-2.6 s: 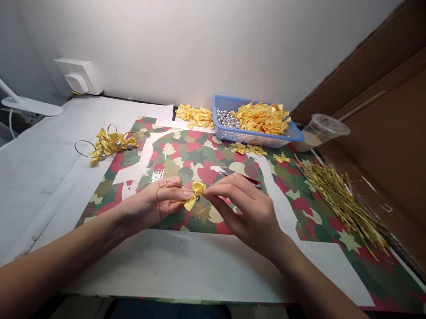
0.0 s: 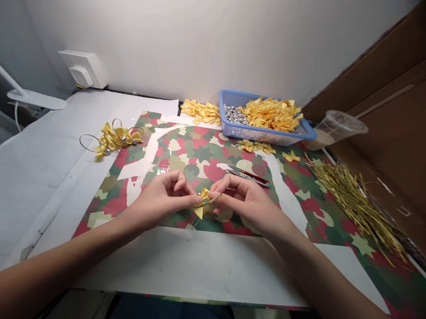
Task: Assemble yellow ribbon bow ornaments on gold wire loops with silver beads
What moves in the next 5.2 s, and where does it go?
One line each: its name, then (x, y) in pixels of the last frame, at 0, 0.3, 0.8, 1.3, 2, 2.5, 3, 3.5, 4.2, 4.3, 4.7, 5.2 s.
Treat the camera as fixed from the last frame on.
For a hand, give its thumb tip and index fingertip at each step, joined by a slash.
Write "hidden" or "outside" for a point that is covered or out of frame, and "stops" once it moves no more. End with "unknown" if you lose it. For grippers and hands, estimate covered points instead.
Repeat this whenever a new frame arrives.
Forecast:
yellow ribbon bow on gold wire loop: (203, 200) (203, 206) (203, 208) (205, 208) (202, 209) (196, 199) (194, 202) (195, 208) stops
sewing needle with thread: hidden hidden hidden hidden hidden hidden hidden (203, 199) (248, 151) (257, 138) hidden hidden
left hand: (205, 200)/(172, 192) (204, 206)/(173, 196) (202, 208)/(174, 196) (202, 206)/(175, 195) (203, 208)/(177, 199) (194, 197)/(168, 190) (192, 197)/(165, 196) (194, 208)/(170, 200) (192, 209)/(170, 195) stops
right hand: (208, 195)/(220, 198) (208, 203)/(220, 205) (209, 201)/(221, 204) (210, 202)/(222, 205) (205, 213)/(213, 210) (220, 202)/(212, 212) (199, 199)/(197, 204) (205, 196)/(205, 204) (251, 140)/(259, 147) (258, 126)/(268, 134) unknown

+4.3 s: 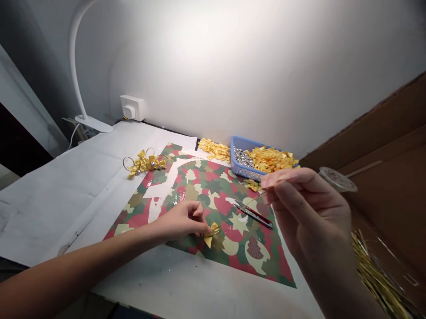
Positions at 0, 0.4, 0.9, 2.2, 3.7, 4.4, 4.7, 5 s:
yellow ribbon bow on gold wire loop: (212, 233) (211, 233) (212, 234) (212, 233) (210, 218) (208, 210) (208, 208) (206, 200)
sewing needle with thread: (271, 188) (304, 164) (329, 150) (209, 195) (214, 209) hidden hidden hidden
left hand: (210, 233)/(193, 216) (209, 232)/(192, 216) (208, 233)/(192, 216) (211, 230)/(194, 219) (209, 217)/(189, 212) (208, 209)/(187, 205) (207, 206)/(185, 204) (205, 202)/(183, 200)
right hand: (272, 181)/(278, 187) (292, 163)/(295, 169) (314, 149)/(317, 159) (212, 196)/(214, 200) (216, 209)/(216, 214) (219, 223)/(217, 224) (205, 220)/(211, 223) (229, 225)/(232, 234)

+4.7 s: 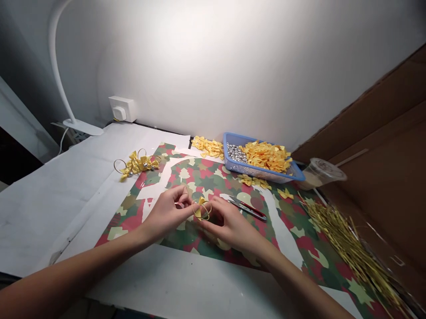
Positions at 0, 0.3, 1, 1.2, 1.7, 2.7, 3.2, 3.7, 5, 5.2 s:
yellow ribbon bow on gold wire loop: (200, 207) (198, 199) (199, 195) (206, 199) (210, 205) (212, 205) (212, 206) (212, 206) (214, 203) (214, 203)
sewing needle with thread: hidden hidden (287, 247) (247, 209) (220, 206) (219, 208) (220, 209) (220, 209) (221, 205) (221, 205)
left hand: (199, 205)/(177, 204) (197, 201)/(174, 200) (201, 199)/(175, 198) (206, 201)/(180, 202) (210, 205)/(182, 205) (211, 205)/(183, 206) (211, 206)/(182, 206) (213, 206)/(183, 206) (215, 209)/(187, 207) (215, 210)/(187, 208)
right hand: (198, 219)/(205, 222) (222, 223)/(226, 231) (286, 244)/(294, 256) (253, 212)/(255, 211) (223, 211)/(225, 213) (223, 211)/(225, 213) (224, 211)/(227, 213) stops

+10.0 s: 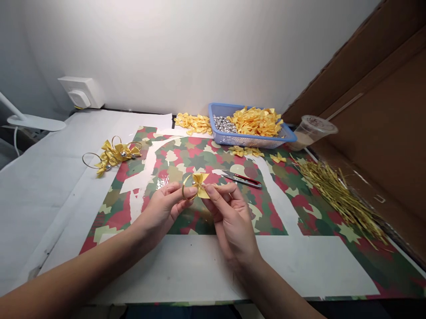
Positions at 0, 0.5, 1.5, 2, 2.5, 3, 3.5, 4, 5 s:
yellow ribbon bow on gold wire loop: (200, 184) (200, 185) (199, 184) (197, 182) (199, 184) (197, 181) (197, 185) (182, 183) (183, 187)
sewing needle with thread: (206, 185) (205, 186) (204, 185) (206, 183) (206, 185) (206, 188) (203, 189) (186, 178) (187, 179)
left hand: (201, 188)/(178, 197) (200, 189)/(179, 196) (199, 189)/(185, 195) (200, 187)/(181, 195) (201, 188)/(177, 196) (198, 187)/(171, 196) (198, 191)/(176, 195) (181, 186)/(154, 191) (185, 190)/(159, 189)
right hand: (209, 186)/(219, 195) (208, 186)/(217, 195) (207, 186)/(216, 195) (211, 183)/(212, 186) (208, 185)/(210, 192) (211, 185)/(211, 192) (206, 188)/(205, 194) (194, 183)/(190, 180) (188, 178)/(189, 181)

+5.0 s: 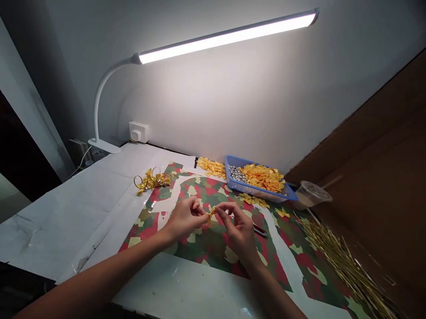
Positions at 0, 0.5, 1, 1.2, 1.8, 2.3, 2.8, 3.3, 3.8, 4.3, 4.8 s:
sewing needle with thread: (216, 208) (235, 207) (268, 209) (270, 209) (287, 214) (292, 214) (288, 210) (215, 220) (217, 213) (220, 213) hidden
left hand: (212, 217)/(192, 211) (211, 220)/(194, 213) (209, 221)/(194, 213) (209, 222)/(195, 214) (207, 222)/(194, 213) (208, 224)/(195, 213) (208, 221)/(194, 213) (207, 214)/(194, 209) (210, 214)/(198, 210) (211, 217)/(200, 212) (212, 217)/(201, 213)
right hand: (217, 208)/(216, 210) (239, 205)/(237, 206) (270, 205)/(268, 209) (273, 205)/(269, 208) (286, 213)/(286, 218) (290, 212)/(294, 214) (289, 207)/(291, 208) (215, 218)/(220, 227) (216, 215)/(222, 215) (222, 214)/(224, 218) (217, 217)/(214, 222)

